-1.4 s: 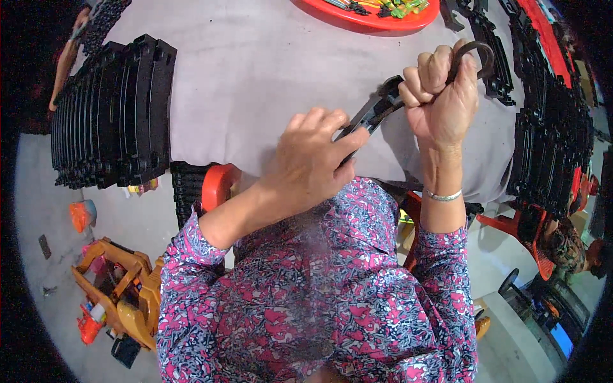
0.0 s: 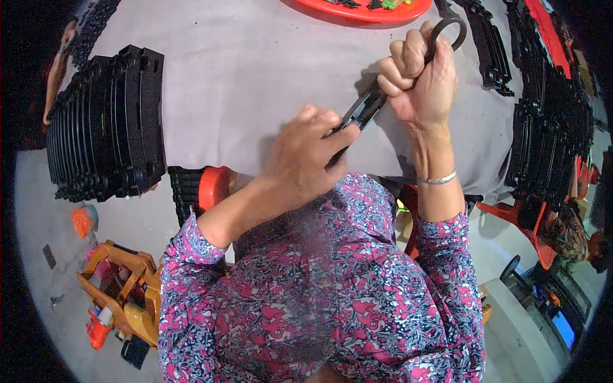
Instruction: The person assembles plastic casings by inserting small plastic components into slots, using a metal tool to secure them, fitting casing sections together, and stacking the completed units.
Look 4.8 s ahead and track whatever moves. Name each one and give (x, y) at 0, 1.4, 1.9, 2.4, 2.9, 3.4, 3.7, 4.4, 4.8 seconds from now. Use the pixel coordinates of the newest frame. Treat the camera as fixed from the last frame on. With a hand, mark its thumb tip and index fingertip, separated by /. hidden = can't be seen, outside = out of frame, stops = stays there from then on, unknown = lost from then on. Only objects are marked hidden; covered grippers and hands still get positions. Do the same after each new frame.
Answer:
metal rod tool with loop handle: (424, 57) (434, 104) stops
long black plastic casing: (360, 115) (352, 127) (355, 121) (352, 115) (349, 108) (291, 76) (215, 52) (187, 62) (194, 55)
long black plastic casing: hidden outside outside outside outside outside outside outside (505, 38)
left hand: (337, 153)/(354, 131) (333, 178)/(325, 124) (329, 162)/(329, 115) unknown
right hand: (435, 29)/(422, 66) (376, 113)/(397, 93) (337, 134)/(350, 103) (331, 124)/(345, 102) (328, 120)/(341, 98) (304, 114)/(303, 73) (396, 51)/(402, 36) (453, 18)/(459, 18) (506, 74)/(507, 77)

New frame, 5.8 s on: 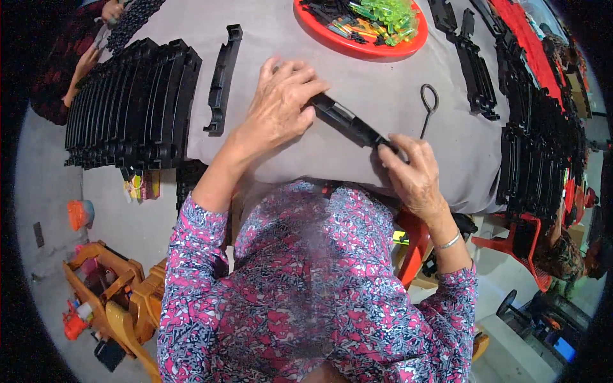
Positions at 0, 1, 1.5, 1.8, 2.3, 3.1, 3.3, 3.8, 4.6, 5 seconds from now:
long black plastic casing: (340, 115) (352, 124) (342, 120) (341, 129) (337, 136) (343, 137) (344, 137) (342, 137) (333, 138) (335, 136)
small translucent green plastic insert: hidden hidden (389, 68) (358, 128) (348, 133) (354, 132) (356, 133) (353, 131) stops
left hand: (305, 105)/(323, 86) (342, 133)/(348, 112) (339, 129)/(349, 106) (334, 139)/(347, 107) (338, 145)/(350, 101) (347, 133)/(349, 123) (347, 132)/(347, 122) (343, 130)/(344, 120) (324, 146)/(332, 119) (321, 150)/(329, 123)
right hand: (387, 161)/(385, 150) (386, 26)/(391, 25) (399, 63)/(397, 64) (367, 129)/(370, 123) (362, 135)/(365, 128) (364, 134)/(366, 129) (376, 137)/(378, 127) (360, 151)/(356, 136) (344, 150)/(343, 141) (393, 118)/(391, 108)

